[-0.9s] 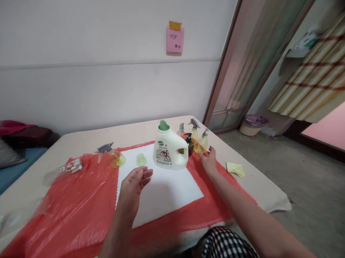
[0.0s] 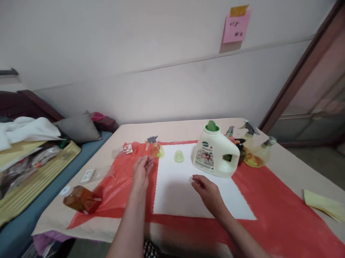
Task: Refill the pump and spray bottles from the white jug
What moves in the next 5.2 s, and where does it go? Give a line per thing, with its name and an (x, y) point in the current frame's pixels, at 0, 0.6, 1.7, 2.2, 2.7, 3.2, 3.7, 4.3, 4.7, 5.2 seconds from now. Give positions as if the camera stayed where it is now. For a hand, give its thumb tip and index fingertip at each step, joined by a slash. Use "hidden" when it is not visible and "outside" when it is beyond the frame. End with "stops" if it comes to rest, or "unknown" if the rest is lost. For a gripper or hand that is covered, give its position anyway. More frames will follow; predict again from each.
yellow spray bottle body: (158, 150) (158, 150) (158, 153) (163, 155) (190, 173) (189, 180) stops
grey spray head with peach trigger: (153, 140) (153, 140) (153, 142) (152, 140) (177, 149) (173, 151) stops
left hand: (148, 155)/(149, 156) (143, 153)/(145, 153) (140, 151)/(143, 149) (146, 151)/(143, 150) (164, 157)/(166, 154) (182, 156)/(183, 158) stops
right hand: (193, 181)/(192, 178) (190, 182)/(189, 182) (186, 185)/(183, 185) (185, 181)/(184, 184) (199, 169)/(188, 169) (194, 171)/(179, 179) (194, 171)/(180, 178) (194, 173)/(180, 178) (194, 175)/(181, 177) (190, 180)/(190, 176)

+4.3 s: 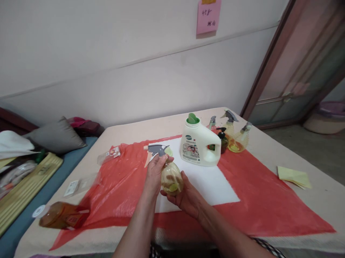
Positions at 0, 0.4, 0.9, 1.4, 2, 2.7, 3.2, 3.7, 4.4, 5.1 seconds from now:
yellow spray bottle body: (171, 179) (171, 179) (172, 178) (171, 182) (169, 184) (181, 167) (178, 169) (175, 172) stops
grey spray head with peach trigger: (156, 150) (156, 150) (155, 150) (154, 151) (154, 151) (113, 154) (159, 163) (157, 162) (156, 163) (155, 164)
white jug with green spout: (199, 143) (199, 143) (199, 143) (199, 143) (199, 143) (199, 143) (199, 143) (199, 143) (199, 143) (231, 161)
left hand: (166, 154)/(168, 156) (166, 154)/(168, 156) (165, 154)/(166, 156) (163, 155)/(166, 158) (162, 156)/(165, 158) (125, 153)/(130, 156) (161, 169)/(155, 170) (157, 167)/(155, 170) (165, 158)/(164, 156) (199, 161)/(190, 152)
right hand: (179, 169)/(167, 176) (179, 171)/(168, 174) (174, 177)/(176, 173) (184, 166)/(172, 173) (175, 178)/(166, 179) (178, 173)/(186, 164) unknown

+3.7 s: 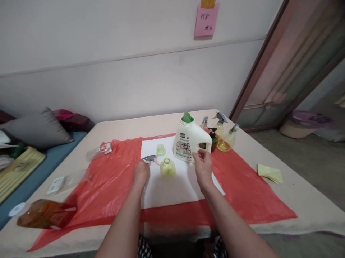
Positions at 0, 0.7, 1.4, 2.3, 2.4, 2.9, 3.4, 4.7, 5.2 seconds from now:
white jug with green spout: (191, 141) (192, 141) (218, 158) (223, 167) (224, 168) (224, 167) (223, 165) (220, 163) (220, 163)
left hand: (150, 163)/(148, 166) (159, 154)/(157, 153) (192, 157)/(184, 149) (178, 156)/(187, 156) stops
right hand: (193, 151)/(196, 148) (193, 147)/(196, 136) (208, 168)/(219, 158) (200, 168)/(208, 155) (199, 167)/(207, 155) (195, 166)/(205, 153) (197, 166)/(206, 152) (195, 166)/(204, 151) (196, 166)/(203, 151)

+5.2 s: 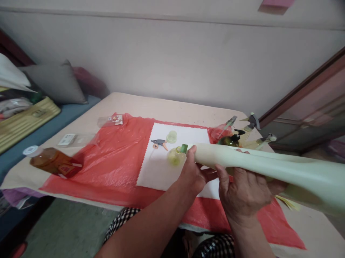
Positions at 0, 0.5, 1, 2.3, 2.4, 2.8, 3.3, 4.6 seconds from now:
right hand: (219, 164)/(239, 151) (217, 164)/(237, 152) (216, 164)/(235, 154) (216, 164)/(224, 166) stops

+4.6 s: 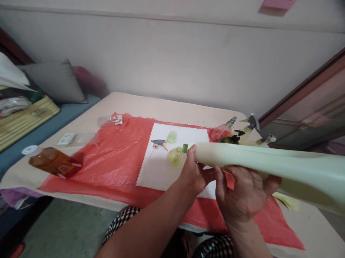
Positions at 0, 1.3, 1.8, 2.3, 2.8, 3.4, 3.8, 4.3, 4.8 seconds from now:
white jug with green spout: (266, 168) (268, 168) (269, 167) (267, 165) (268, 165) (267, 163) stops

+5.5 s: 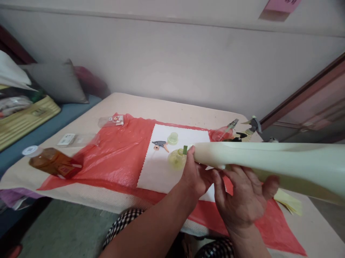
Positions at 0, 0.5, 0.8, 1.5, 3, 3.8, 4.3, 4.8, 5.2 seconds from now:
white jug with green spout: (268, 163) (266, 162) (265, 161) (260, 157) (260, 154) (264, 166) (212, 145) (207, 137) (204, 134)
left hand: (194, 146)/(211, 149) (193, 146)/(210, 149) (193, 146)/(209, 149) (192, 146)/(211, 148) (190, 146)/(211, 148) (195, 142)/(205, 144) (203, 136)/(189, 124) (182, 127)/(175, 122) (171, 137)/(166, 134)
right hand: (214, 170)/(222, 171) (214, 170)/(221, 170) (212, 169)/(220, 170) (208, 170)/(218, 168) (207, 171)/(216, 166) (223, 173)/(235, 170) (221, 165)/(238, 157) (213, 153)/(213, 159) (211, 150)/(212, 151)

